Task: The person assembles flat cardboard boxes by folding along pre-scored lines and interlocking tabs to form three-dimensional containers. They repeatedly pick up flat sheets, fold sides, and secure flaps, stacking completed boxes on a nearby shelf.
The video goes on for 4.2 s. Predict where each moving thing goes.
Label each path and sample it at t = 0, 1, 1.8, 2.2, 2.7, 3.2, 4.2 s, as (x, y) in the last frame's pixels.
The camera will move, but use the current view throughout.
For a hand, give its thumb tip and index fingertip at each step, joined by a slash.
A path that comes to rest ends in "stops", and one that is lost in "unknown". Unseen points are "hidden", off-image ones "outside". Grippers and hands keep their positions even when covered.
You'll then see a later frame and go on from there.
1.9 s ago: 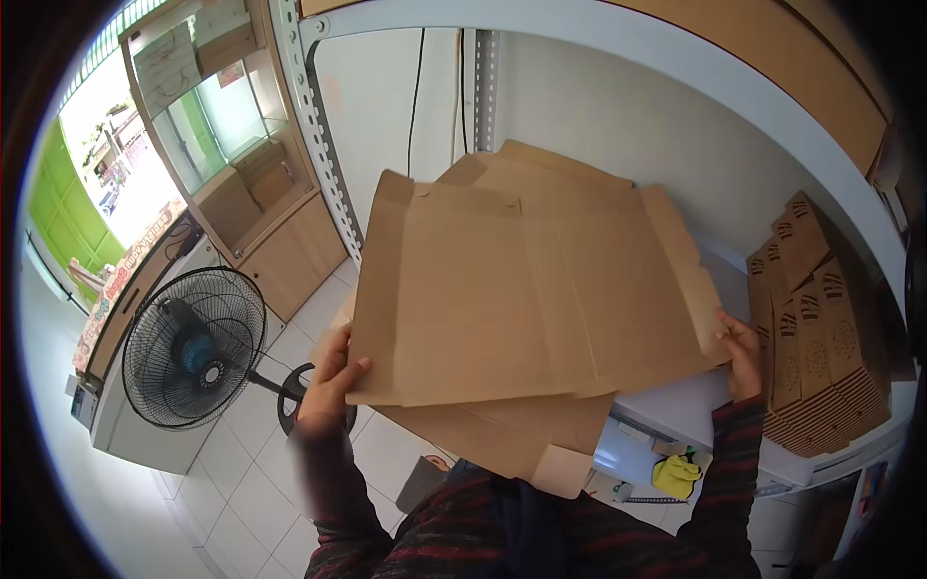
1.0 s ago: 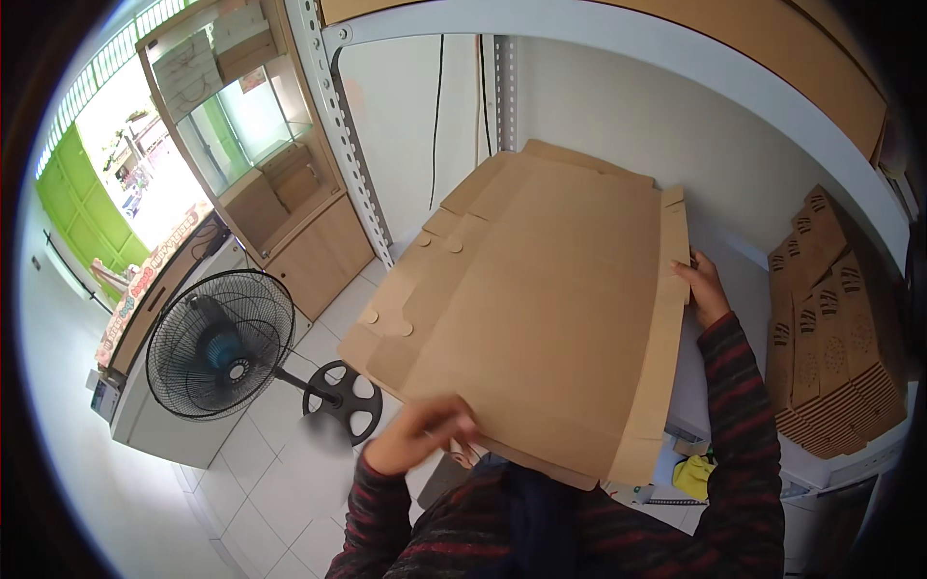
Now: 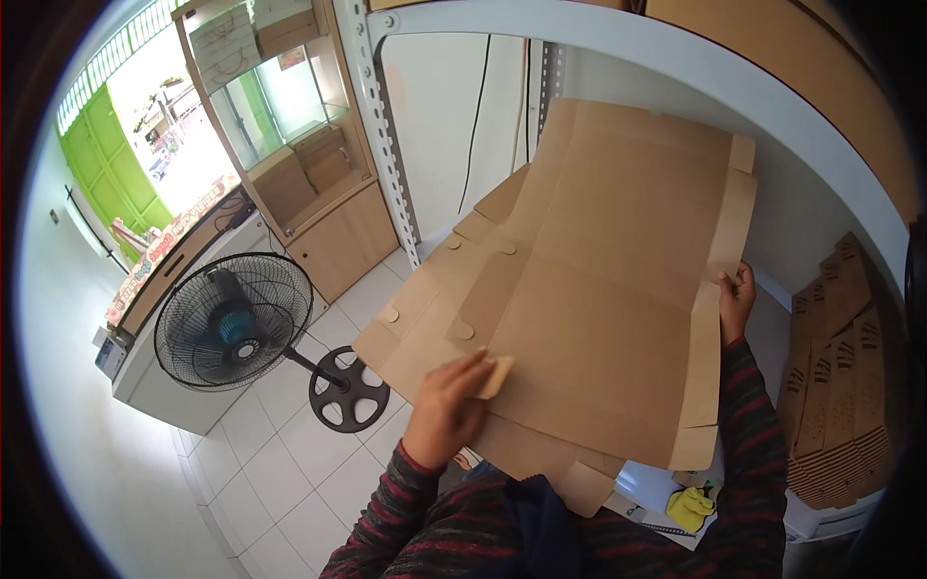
brown cardboard pizza box: (605, 282) (617, 271) (609, 262) (611, 264) (619, 285) (599, 274) (612, 269)
left hand: (488, 403)/(487, 362) (501, 307)/(502, 304) (499, 207)/(495, 217) (532, 213)/(525, 215) (583, 281)/(559, 240) (515, 169)/(509, 174) (515, 145)/(542, 169)
right hand: (722, 272)/(727, 264) (711, 274)/(716, 265) (709, 275)/(714, 265) (708, 277)/(712, 267) (707, 274)/(711, 267) (702, 272)/(706, 265) (715, 270)/(711, 258)

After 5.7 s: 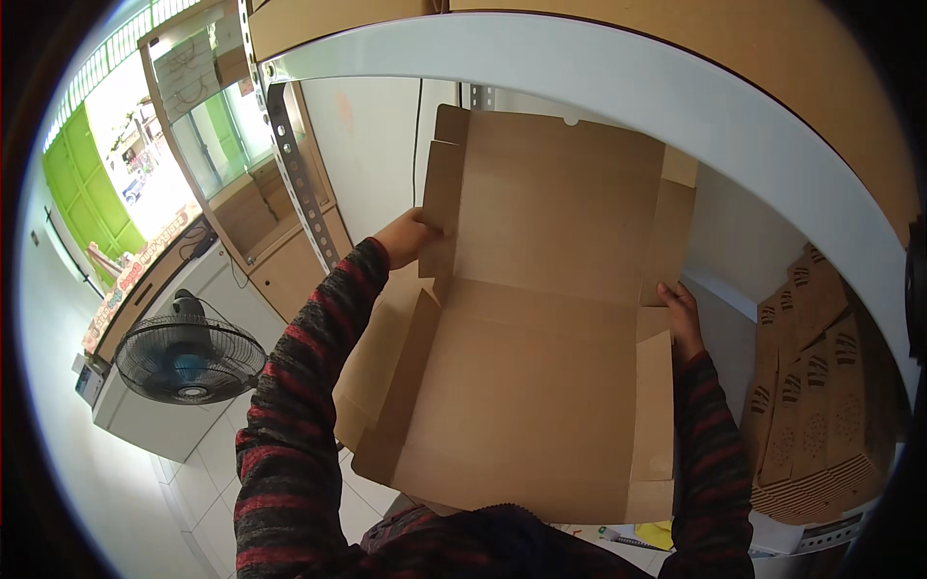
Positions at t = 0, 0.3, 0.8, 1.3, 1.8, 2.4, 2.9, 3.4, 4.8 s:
brown cardboard pizza box: (543, 304) (546, 304) (554, 301) (565, 300) (575, 295) (547, 311) (557, 304) (551, 302) (543, 320)
left hand: (449, 228)/(453, 222) (448, 259)/(441, 235) (357, 416)/(359, 365) (402, 389)/(395, 352) (420, 451)/(422, 399) (417, 481)/(433, 468) (397, 440)/(400, 430) (410, 424)/(412, 417) (450, 440)/(457, 425)
right hand: (660, 282)/(651, 277) (663, 282)/(655, 275) (670, 280)/(663, 274) (702, 281)/(696, 279) (690, 331)/(686, 315) (674, 341)/(673, 327) (678, 344)/(680, 332) (681, 338)/(709, 315) (485, 447)/(487, 448)

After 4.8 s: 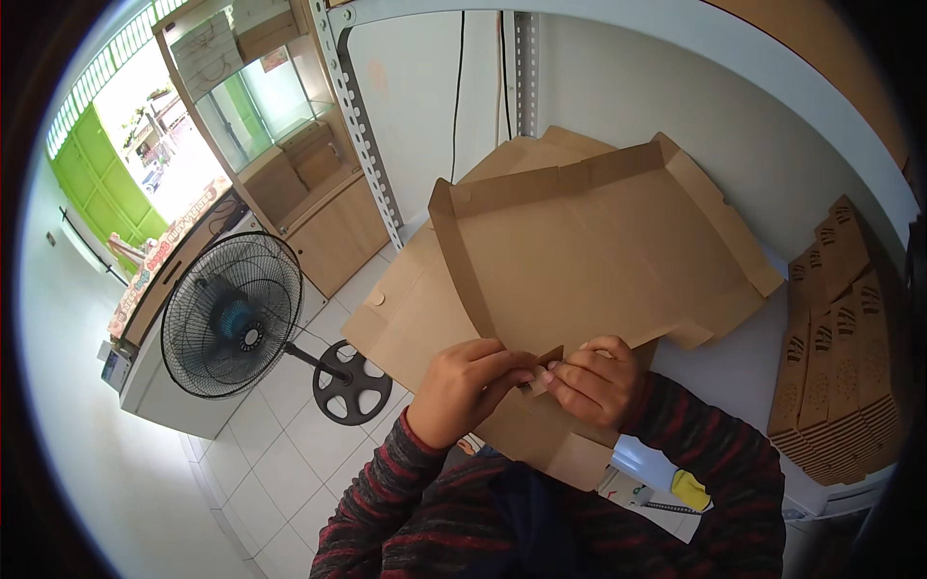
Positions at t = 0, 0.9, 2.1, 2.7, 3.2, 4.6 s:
brown cardboard pizza box: (608, 253) (611, 253) (596, 258) (564, 269) (572, 271) (548, 268)
left hand: (521, 375)/(529, 359) (512, 381)/(540, 353) (520, 387)/(515, 381) (452, 377)/(440, 375) (560, 384)/(567, 372) (565, 369)/(565, 368)
right hand: (554, 382)/(557, 382) (555, 380)/(563, 383) (540, 381)/(551, 378) (630, 376)/(638, 306) (661, 352)/(653, 345) (605, 363)/(608, 361)

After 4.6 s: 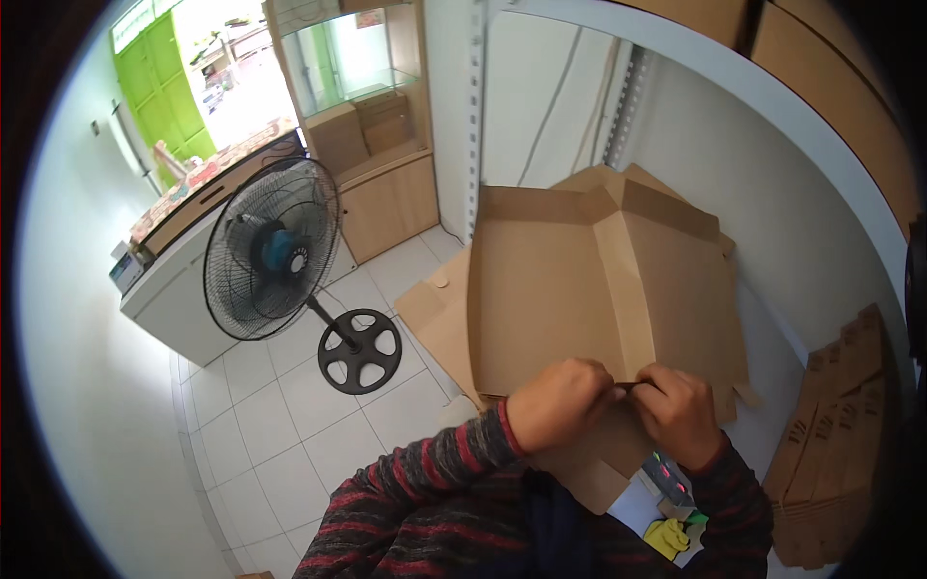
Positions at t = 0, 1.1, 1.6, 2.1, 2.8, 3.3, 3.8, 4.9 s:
brown cardboard pizza box: (611, 297) (613, 297) (613, 298) (613, 293) (617, 296) (597, 283) (599, 287) (605, 275)
left hand: (603, 395)/(602, 393) (589, 365)/(597, 363) (591, 373)/(603, 367) (597, 391)/(600, 379) (582, 376)/(592, 364) (549, 357)/(558, 344) (605, 404)/(642, 373) (638, 370)/(633, 362)
right hand: (640, 398)/(643, 396) (617, 410)/(623, 414) (621, 406)/(625, 408) (630, 387)/(634, 379) (659, 398)/(658, 356) (687, 432)/(690, 372) (726, 418)/(740, 368) (715, 392)/(729, 383)

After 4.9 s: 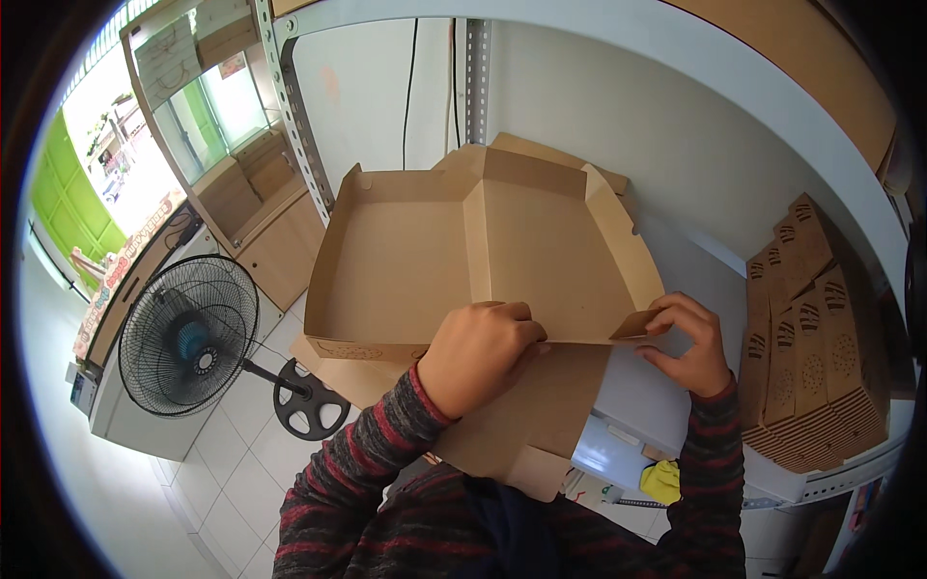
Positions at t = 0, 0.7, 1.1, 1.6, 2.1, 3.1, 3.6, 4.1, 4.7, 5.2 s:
brown cardboard pizza box: (478, 261) (475, 258) (478, 254) (477, 254) (478, 255) (482, 251) (484, 286) (475, 296) (505, 293) (533, 271)
left hand: (540, 349)/(533, 341) (623, 323)/(611, 317) (622, 317)/(610, 313) (619, 323)/(617, 319) (614, 328)/(620, 323) (619, 363)/(607, 354) (543, 448)/(555, 445) (332, 305)/(299, 289) (396, 286)/(376, 246) (398, 211)/(402, 200)
right hand: (644, 342)/(655, 329) (632, 347)/(633, 341) (632, 347)/(638, 350) (632, 347)/(640, 353) (630, 348)/(639, 353) (626, 364)/(630, 358) (719, 277)/(723, 260) (666, 296)/(660, 277) (668, 319)/(637, 312) (662, 317)/(649, 300)

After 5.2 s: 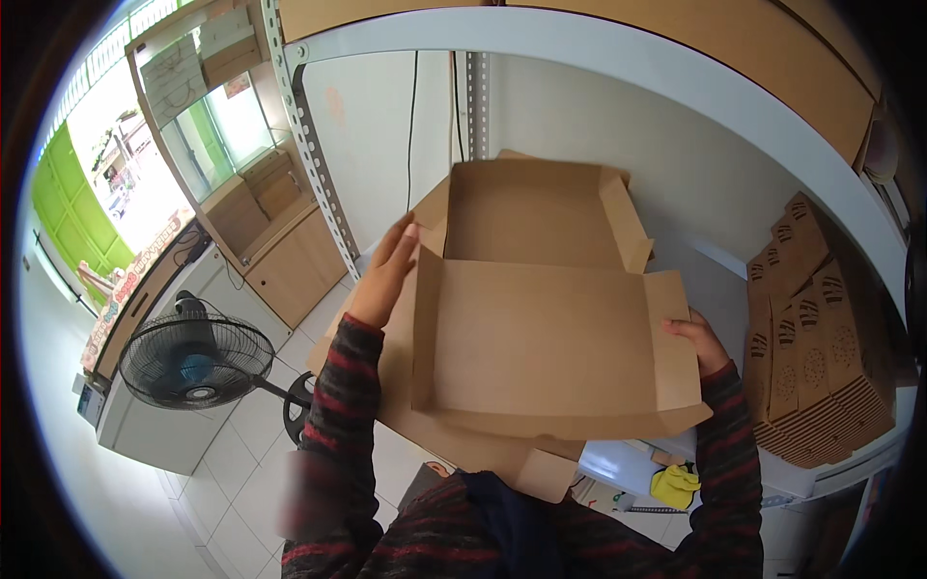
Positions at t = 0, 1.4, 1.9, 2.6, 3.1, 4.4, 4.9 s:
brown cardboard pizza box: (539, 282) (491, 268) (482, 271) (484, 275) (489, 277) stops
left hand: (408, 227)/(411, 217) (476, 419)/(462, 418) (455, 443)/(435, 429) (425, 416)/(412, 433) (465, 420)/(443, 422) (462, 419)/(476, 398) (478, 433)/(482, 402)
right hand: (665, 321)/(651, 306) (546, 356)/(539, 339) (512, 368)/(503, 347) (498, 398)/(495, 389) (503, 427)/(501, 429) (504, 423)/(505, 419) (501, 406)/(498, 390)

